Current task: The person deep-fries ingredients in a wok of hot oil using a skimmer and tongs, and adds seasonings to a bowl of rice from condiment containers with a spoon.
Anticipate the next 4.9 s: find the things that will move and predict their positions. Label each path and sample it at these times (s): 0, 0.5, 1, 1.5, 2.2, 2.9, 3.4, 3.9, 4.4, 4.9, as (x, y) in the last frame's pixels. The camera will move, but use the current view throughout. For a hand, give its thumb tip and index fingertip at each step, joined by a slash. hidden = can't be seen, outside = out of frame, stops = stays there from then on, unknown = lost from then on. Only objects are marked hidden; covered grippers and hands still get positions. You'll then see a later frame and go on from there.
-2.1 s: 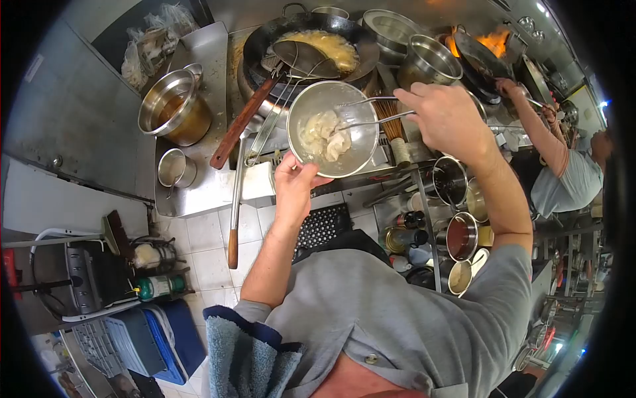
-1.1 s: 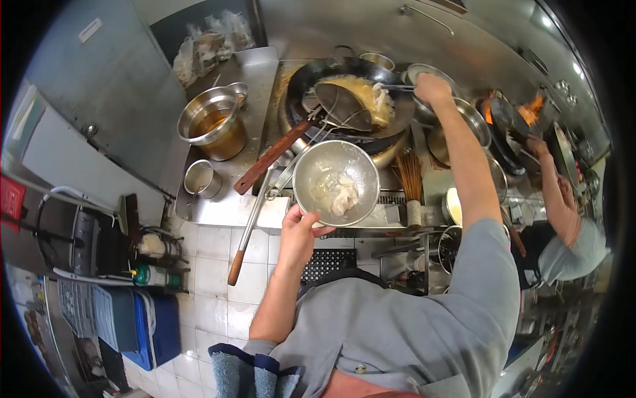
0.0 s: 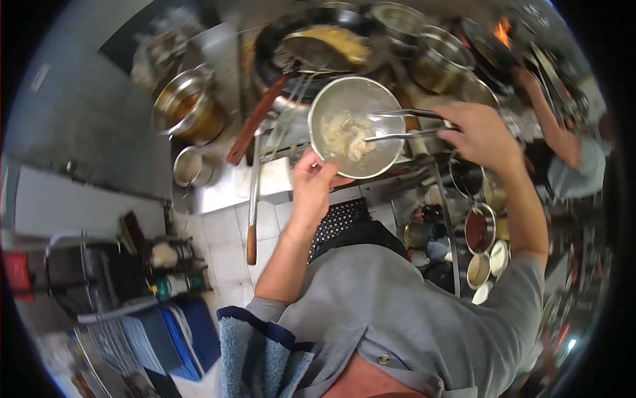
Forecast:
steel mixing bowl with batter: (356, 127) (368, 92) (347, 98) (309, 115) (332, 107) (182, 224) (183, 259) (275, 217) (428, 349) outside
metal tongs: (409, 124) (425, 45) (377, 4) (382, 21) (369, 5) (216, 48) (193, 168) hidden hidden hidden
battered food strip: (358, 143) (381, 80) (355, 20) hidden hidden hidden hidden hidden hidden hidden
small battered food piece: hidden hidden (360, 113) (321, 129) (346, 13) hidden hidden hidden hidden hidden
left hand: (336, 161)/(338, 155) (353, 124)/(355, 118) (334, 128)/(333, 120) (301, 151)/(303, 143) (319, 140)/(320, 139) (191, 265)/(183, 257) (184, 292)/(177, 280) (232, 236)/(240, 200) (420, 342)/(424, 340) (417, 357)/(417, 354)
right hand: (446, 135)/(440, 110) (469, 46)/(461, 35) (399, 1)/outside (422, 26)/(412, 13) (400, 4)/(394, 1) (232, 38)/(242, 34) (174, 164)/(179, 157) (403, 229)/(415, 228) (374, 350)/(374, 351) (405, 335)/(407, 333)

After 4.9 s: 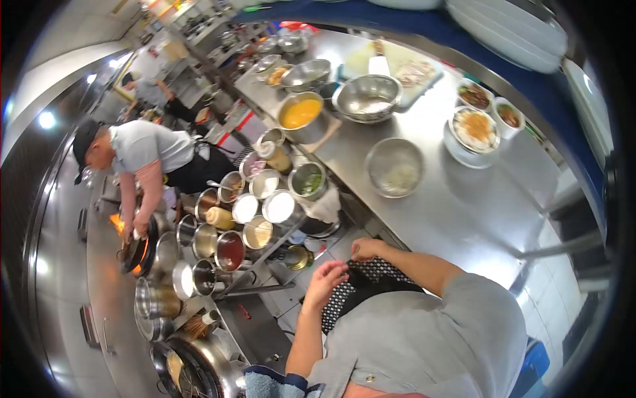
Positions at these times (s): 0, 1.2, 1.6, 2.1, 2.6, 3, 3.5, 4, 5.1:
fine mesh skimmer with metal handle: (189, 387) (189, 387) (189, 387) (190, 386) (174, 384) (167, 372) (172, 385) (160, 387) (160, 361)
left hand: (339, 267)/(342, 262) (324, 316)/(320, 308) outside outside outside outside outside outside outside
right hand: (351, 259)/(353, 253) (352, 273)/(353, 264) (278, 341)/(275, 337) outside (162, 367)/(163, 368) (163, 356)/(163, 355) (147, 369)/(149, 368) (161, 376)/(162, 374) (167, 341)/(169, 342)

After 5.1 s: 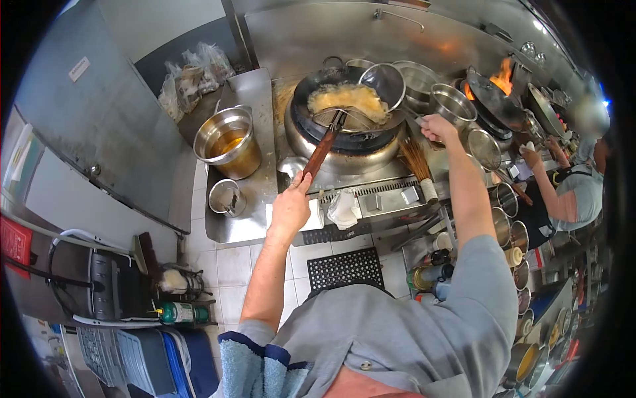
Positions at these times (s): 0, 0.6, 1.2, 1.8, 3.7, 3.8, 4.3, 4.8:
wooden-handled wire skimmer: (328, 140) (329, 137) (325, 144) (324, 143) (338, 133) (350, 127) hidden hidden
fine mesh skimmer with metal handle: (386, 91) (366, 76) (349, 94) (371, 88) (369, 114) stops
left hand: (306, 197)/(307, 175) (311, 189)/(312, 168) (306, 198)/(306, 175) (305, 195)/(305, 173) (327, 190)/(340, 177) (344, 193)/(357, 182) (449, 372)/(459, 367) (439, 382)/(447, 382)
right hand: (422, 125)/(418, 126) (452, 116)/(442, 100) (402, 105)/(393, 99) (422, 90)/(418, 90) (431, 353)/(436, 348) outside outside outside

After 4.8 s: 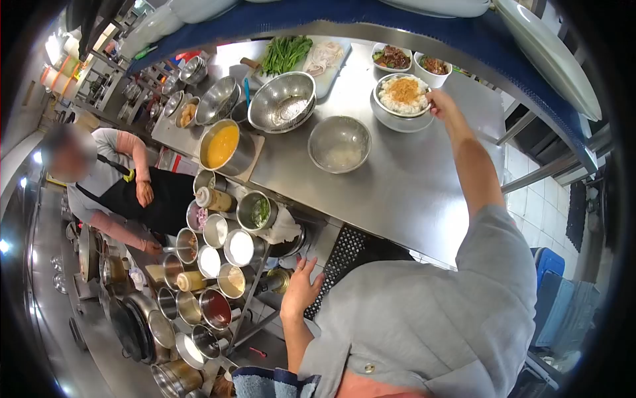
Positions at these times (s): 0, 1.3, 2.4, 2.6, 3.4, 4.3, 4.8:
steel bowl of rice: (402, 96) (267, 301) (229, 343) (228, 342) (224, 338) (220, 327) (225, 323)
small metal seasoning spoon: hidden hidden (226, 275) (230, 274) (233, 278) (223, 248) (215, 231)
left hand: (320, 276)/(312, 259) (280, 305)/(282, 300) (255, 360)/(249, 355) (252, 359)/(246, 353) (250, 354)/(245, 348) (245, 337)/(242, 331) (246, 341)/(241, 335)
right hand: (425, 97)/(426, 96) (300, 260)/(300, 258) (215, 274)/(215, 270) (229, 273)/(230, 270) (227, 268)/(233, 269) (220, 237)/(224, 237) (212, 229)/(215, 227)

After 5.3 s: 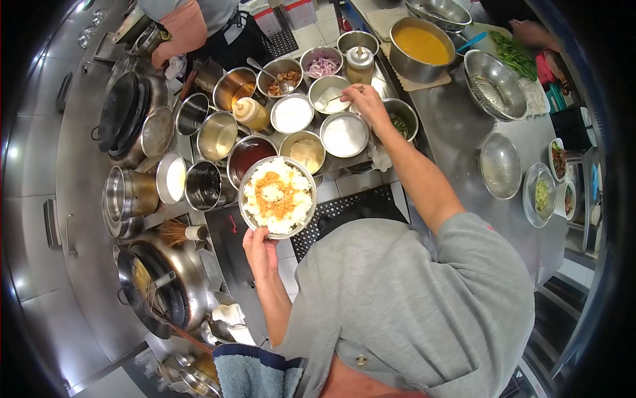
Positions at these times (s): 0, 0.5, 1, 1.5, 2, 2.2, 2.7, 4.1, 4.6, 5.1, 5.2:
steel bowl of rice: (277, 197) (300, 174) (287, 196) (282, 201) (287, 199) (288, 202) (302, 227) (515, 272) (531, 279) stops
small metal seasoning spoon: (337, 98) (347, 95) (346, 129) (348, 131) (341, 139) (325, 129) (308, 148) hidden hidden hidden hidden
white shallow plate: (538, 196) (538, 196) (538, 196) (538, 196) (538, 196) (538, 196) (538, 196) (513, 273) (505, 272) stops
small bowl of chopped green vegetables: (542, 194) (542, 194) (542, 194) (542, 194) (542, 194) (542, 194) (542, 194) (521, 265) hidden hidden hidden
left hand: (265, 228)/(263, 217) (283, 199)/(284, 191) (272, 222)/(273, 214) (268, 227)/(269, 217) (272, 219)/(274, 210) (272, 217)/(275, 210) (276, 239)/(279, 229) (488, 254)/(491, 253) (509, 263)/(507, 259) (505, 263)/(500, 261) (506, 264)/(501, 263)
right hand: (350, 89)/(345, 93) (381, 80)/(368, 86) (357, 119)/(356, 122) (363, 121)/(359, 124) (377, 126)/(367, 130) (341, 137)/(340, 133) (316, 137)/(321, 127) (502, 303)/(503, 296) (527, 293)/(527, 284) (521, 284)/(516, 284) (522, 286)/(517, 287)

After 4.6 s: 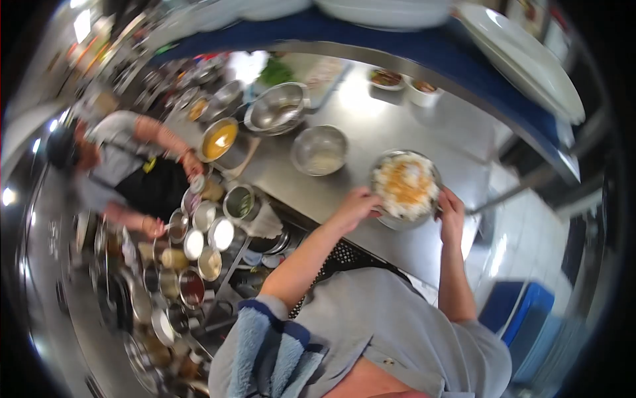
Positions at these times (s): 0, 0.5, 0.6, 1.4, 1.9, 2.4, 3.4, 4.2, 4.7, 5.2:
left hand: (381, 199)/(381, 199) (391, 201)/(385, 205) (390, 201)/(386, 205) (282, 222)/(283, 222) (278, 232)/(278, 229) (271, 317)/(272, 316) outside outside outside outside
right hand: (441, 192)/(436, 186) (441, 192)/(435, 197) (442, 192)/(436, 198) (345, 215)/(335, 209) (281, 227)/(282, 221) (265, 222)/(267, 221) outside outside outside outside

